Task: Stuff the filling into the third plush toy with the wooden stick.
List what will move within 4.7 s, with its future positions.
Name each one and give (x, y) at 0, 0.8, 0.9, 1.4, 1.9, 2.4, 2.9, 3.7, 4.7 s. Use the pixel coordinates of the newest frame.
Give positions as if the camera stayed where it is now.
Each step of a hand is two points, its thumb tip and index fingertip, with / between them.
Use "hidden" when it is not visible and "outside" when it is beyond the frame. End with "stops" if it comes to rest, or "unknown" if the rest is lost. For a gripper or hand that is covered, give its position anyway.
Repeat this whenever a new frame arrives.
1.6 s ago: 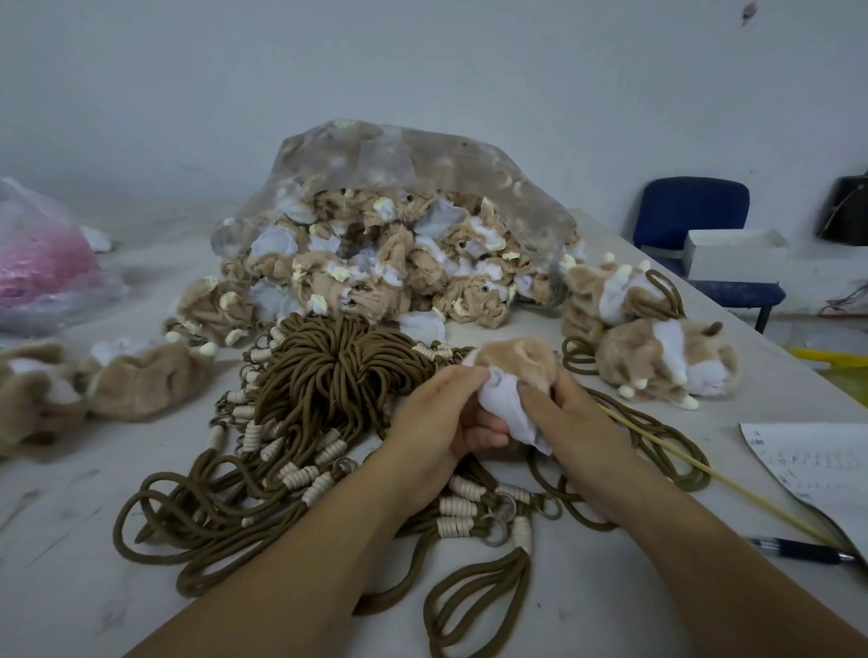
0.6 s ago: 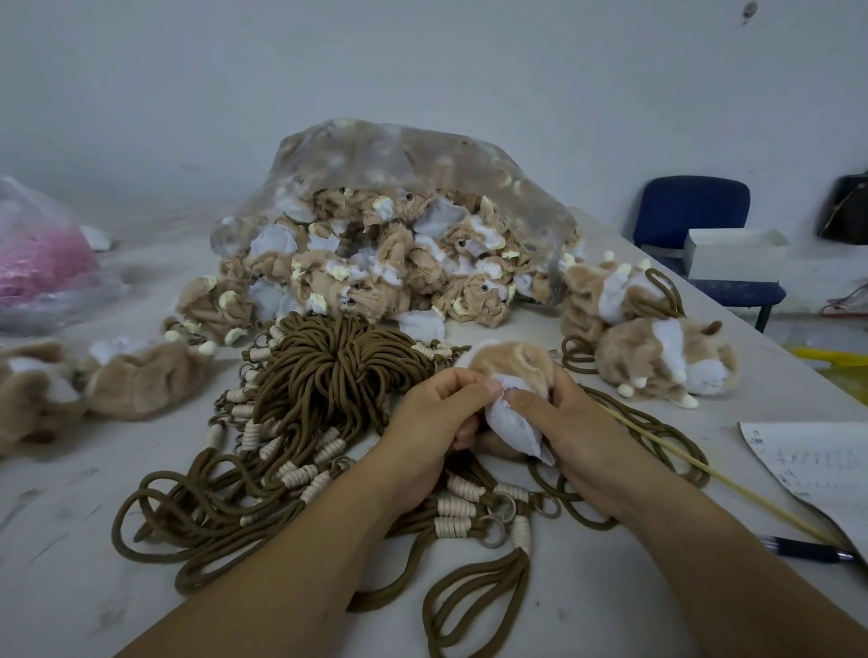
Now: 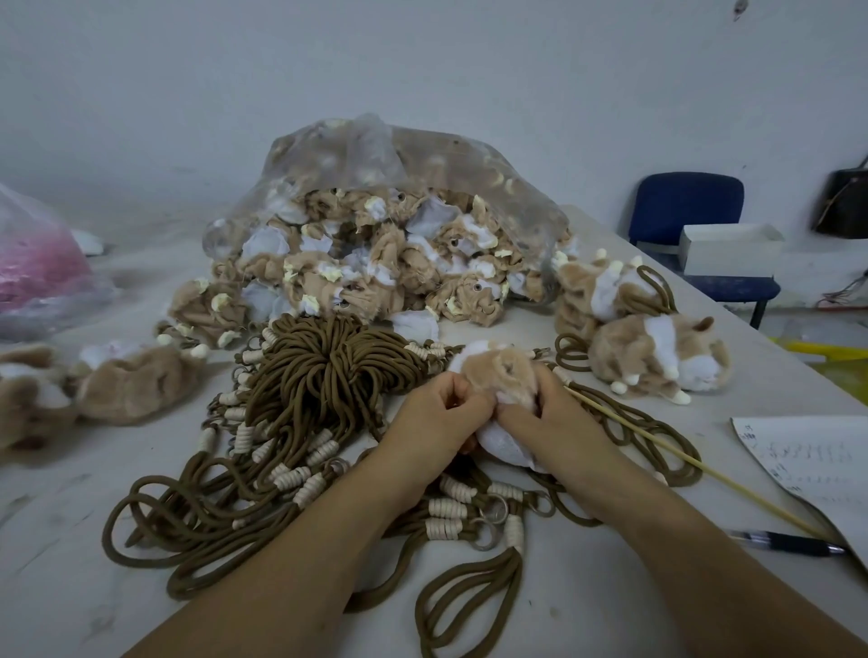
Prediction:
tan and white plush toy: (499, 389) (507, 389) (507, 389) (486, 375) (513, 373) (523, 375) (512, 387) stops
left hand: (492, 391)/(476, 409) (517, 394)/(499, 401) (515, 393)/(499, 399) (464, 388)/(450, 398) (467, 356)/(486, 350) (504, 397)/(532, 402) (493, 381)/(496, 389) (494, 387)/(485, 400) (498, 385)/(494, 384)
right hand: (491, 399)/(491, 367) (501, 385)/(495, 365) (502, 379)/(488, 364) (471, 396)/(480, 416) (528, 352)/(496, 351) (518, 358)/(494, 365) (509, 385)/(495, 380) (515, 374)/(496, 382) (501, 379)/(500, 372)

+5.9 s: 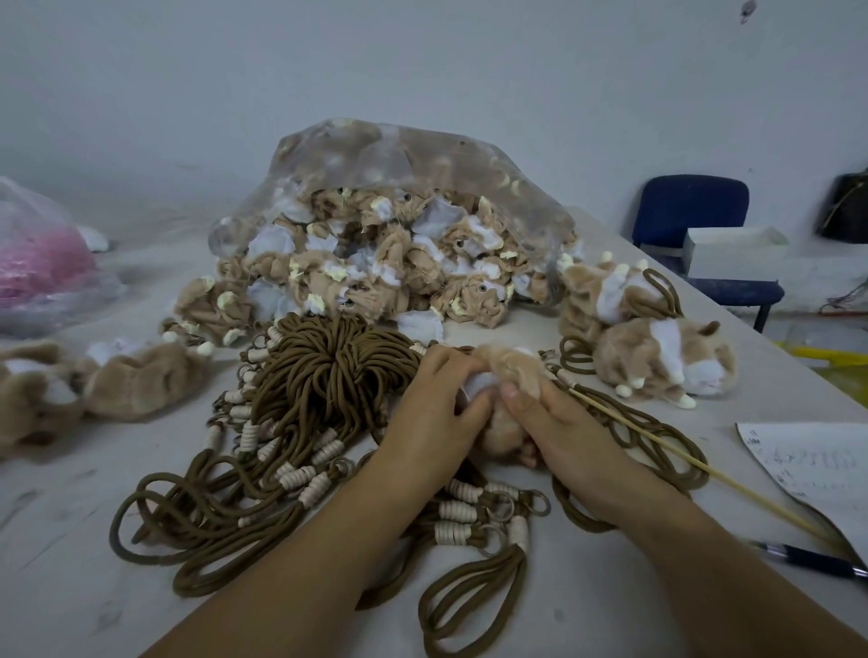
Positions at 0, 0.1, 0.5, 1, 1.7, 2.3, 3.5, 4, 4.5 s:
tan and white plush toy: (506, 399) (503, 398) (525, 378) (514, 410) (496, 405) (507, 401) (506, 408) (509, 404) (503, 400)
left hand: (492, 387)/(492, 370) (492, 386)/(486, 370) (514, 396)/(518, 362) (512, 396)/(497, 350) (478, 353)/(475, 378) (488, 370)/(474, 408) (486, 391)/(480, 391) (491, 403)/(482, 405) (483, 383)/(480, 392)
right hand: (504, 382)/(488, 397) (501, 386)/(487, 402) (533, 356)/(504, 356) (520, 373)/(496, 377) (491, 388)/(481, 372) (483, 386)/(475, 378) (492, 401)/(495, 382) (491, 408)/(492, 374) (505, 369)/(491, 372)

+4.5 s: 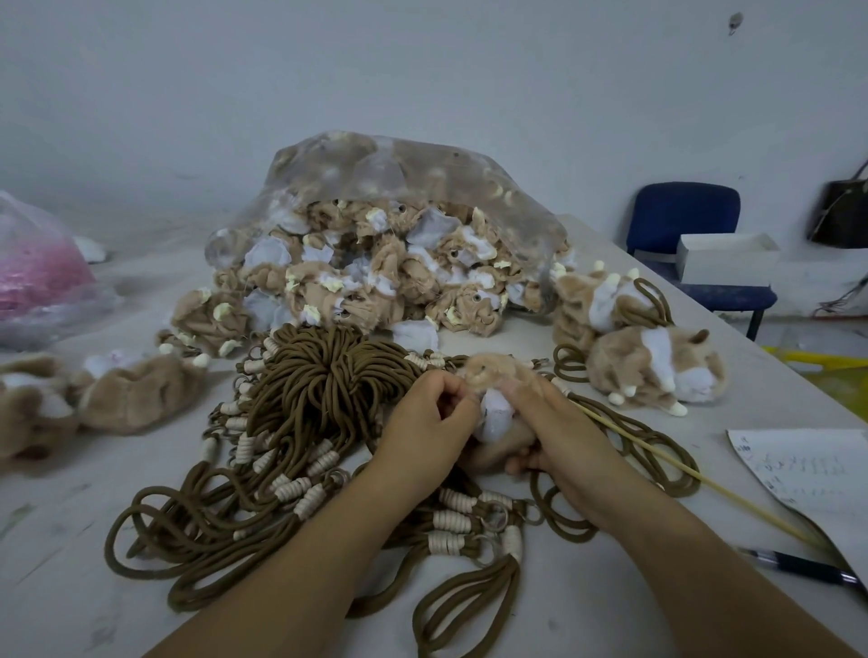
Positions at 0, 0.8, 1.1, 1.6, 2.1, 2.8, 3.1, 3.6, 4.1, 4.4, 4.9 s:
tan and white plush toy: (496, 410) (506, 415) (498, 420) (496, 413) (486, 421) (482, 410) (470, 400) (478, 405) (501, 396) (493, 404) (509, 400)
left hand: (477, 393)/(474, 402) (509, 420)/(494, 407) (482, 403)/(469, 408) (497, 394)/(478, 373) (479, 402)/(470, 405) (460, 387)/(460, 395) (465, 371)/(450, 385) (486, 395)/(472, 389) (489, 375)/(479, 389) (477, 386)/(480, 406) (501, 415)/(488, 435)
right hand: (498, 380)/(485, 382) (508, 394)/(503, 384) (500, 386)/(492, 389) (495, 391)/(500, 394) (485, 405)/(495, 417) (483, 393)/(495, 408) (480, 396)/(478, 394) (491, 389)/(495, 413) (535, 368)/(532, 389) (518, 376)/(519, 401) (499, 404)/(506, 384)

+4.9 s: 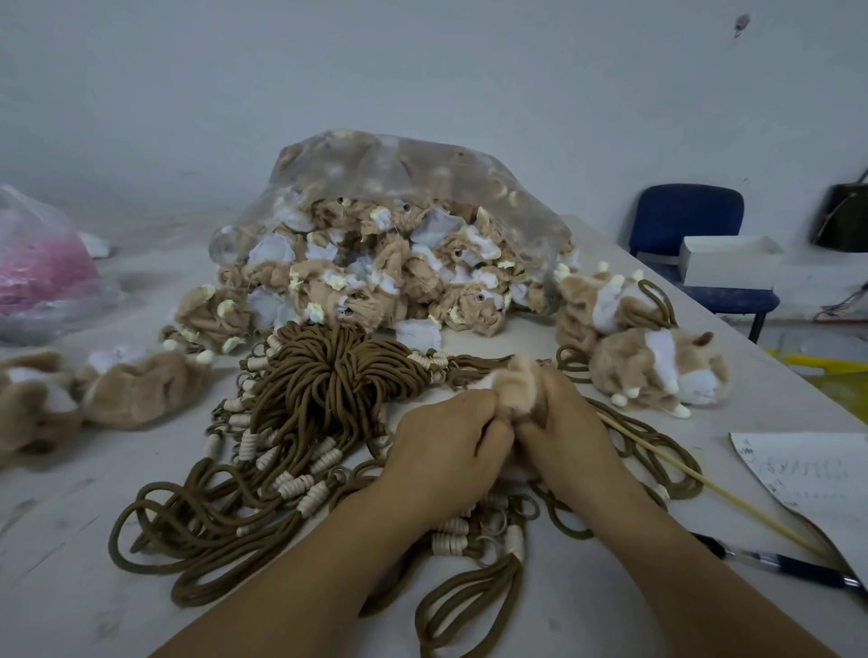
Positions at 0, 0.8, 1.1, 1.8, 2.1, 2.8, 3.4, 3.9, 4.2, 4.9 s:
tan and white plush toy: (513, 400) (508, 405) (505, 396) (505, 394) (491, 401) (494, 408) (501, 399) (509, 410) (498, 416) (514, 425)
left hand: (505, 416)/(492, 435) (499, 401)/(491, 438) (502, 388)/(491, 395) (476, 380)/(468, 368) (461, 373)/(463, 400) (467, 376)/(459, 410) (464, 365)/(459, 404) (499, 381)/(481, 406) (500, 387)/(482, 399) (512, 412)/(519, 387)
right hand: (502, 404)/(509, 385) (511, 397)/(517, 399) (512, 384)/(517, 391) (520, 382)/(518, 386) (483, 394)/(504, 391) (513, 376)/(534, 406) (542, 346)/(536, 383) (559, 348)/(520, 368) (534, 356)/(497, 386) (557, 349)/(529, 380)

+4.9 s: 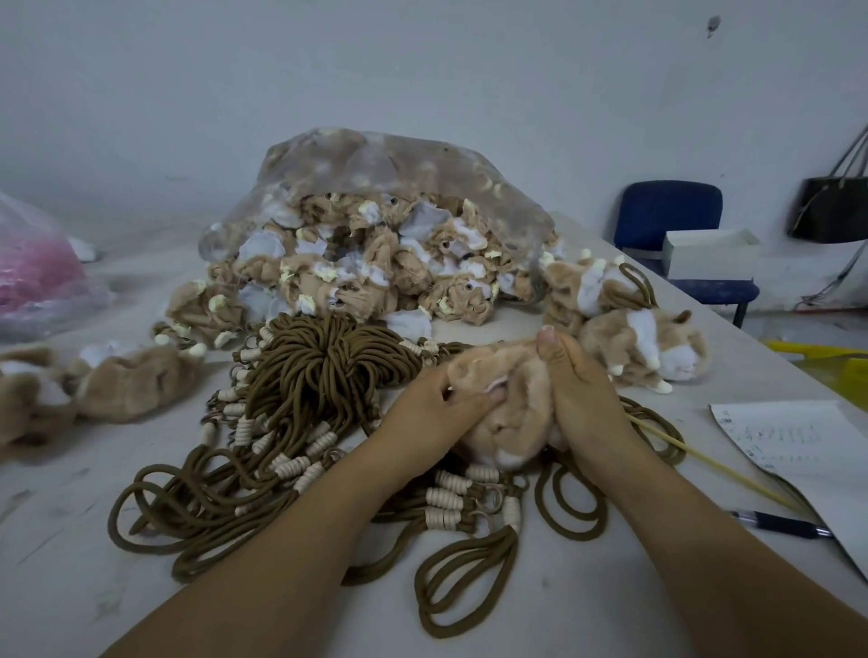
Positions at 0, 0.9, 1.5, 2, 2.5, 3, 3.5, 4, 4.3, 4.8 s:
tan and white plush toy: (503, 402) (499, 404) (415, 379) (466, 400) (467, 399) (471, 399) (473, 395) (494, 407) (489, 403) (486, 402)
thin wooden stick: (674, 444) (674, 444) (674, 444) (674, 444) (686, 421) (609, 411) (609, 409) (598, 416) (571, 404) (543, 381)
left hand: (501, 388)/(507, 363) (515, 379)/(509, 348) (386, 312)/(411, 357) (452, 350)/(448, 351) (442, 346)/(458, 381) (431, 342)/(453, 379) (431, 338)/(450, 374) (479, 361)/(496, 402) (489, 369)/(497, 346) (464, 349)/(473, 363)
right hand: (543, 327)/(517, 359) (493, 375)/(499, 370) (558, 355)/(571, 389) (621, 354)/(625, 376) (605, 373)/(612, 387) (527, 395)/(527, 396) (540, 382)/(540, 392) (524, 385)/(519, 391) (517, 392)/(518, 396) (531, 384)/(530, 405)

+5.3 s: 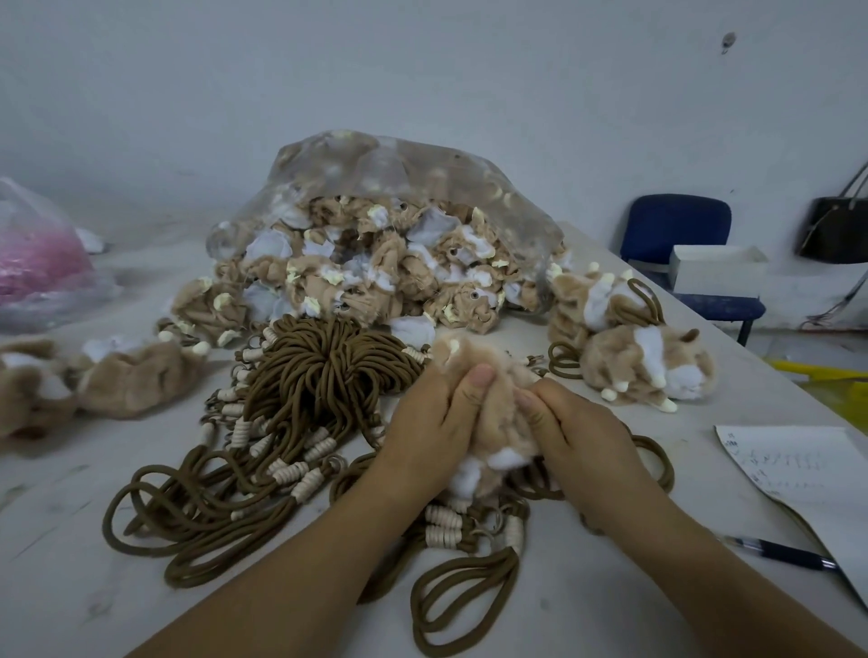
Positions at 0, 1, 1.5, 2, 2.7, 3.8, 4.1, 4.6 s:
tan and white plush toy: (488, 414) (488, 414) (487, 423) (495, 434) (497, 437) (501, 434) (490, 426) (491, 427)
left hand: (486, 363)/(500, 375) (474, 352)/(490, 376) (470, 353)/(473, 384) (490, 370)/(492, 393) (475, 363)/(483, 400) (486, 363)/(501, 384) (464, 356)/(469, 387) (467, 356)/(478, 391)
right hand: (528, 400)/(521, 417) (528, 399)/(521, 417) (542, 400)/(552, 431) (534, 403)/(531, 424) (529, 401)/(539, 432) (533, 393)/(527, 416) (538, 401)/(528, 415) (540, 402)/(542, 423)

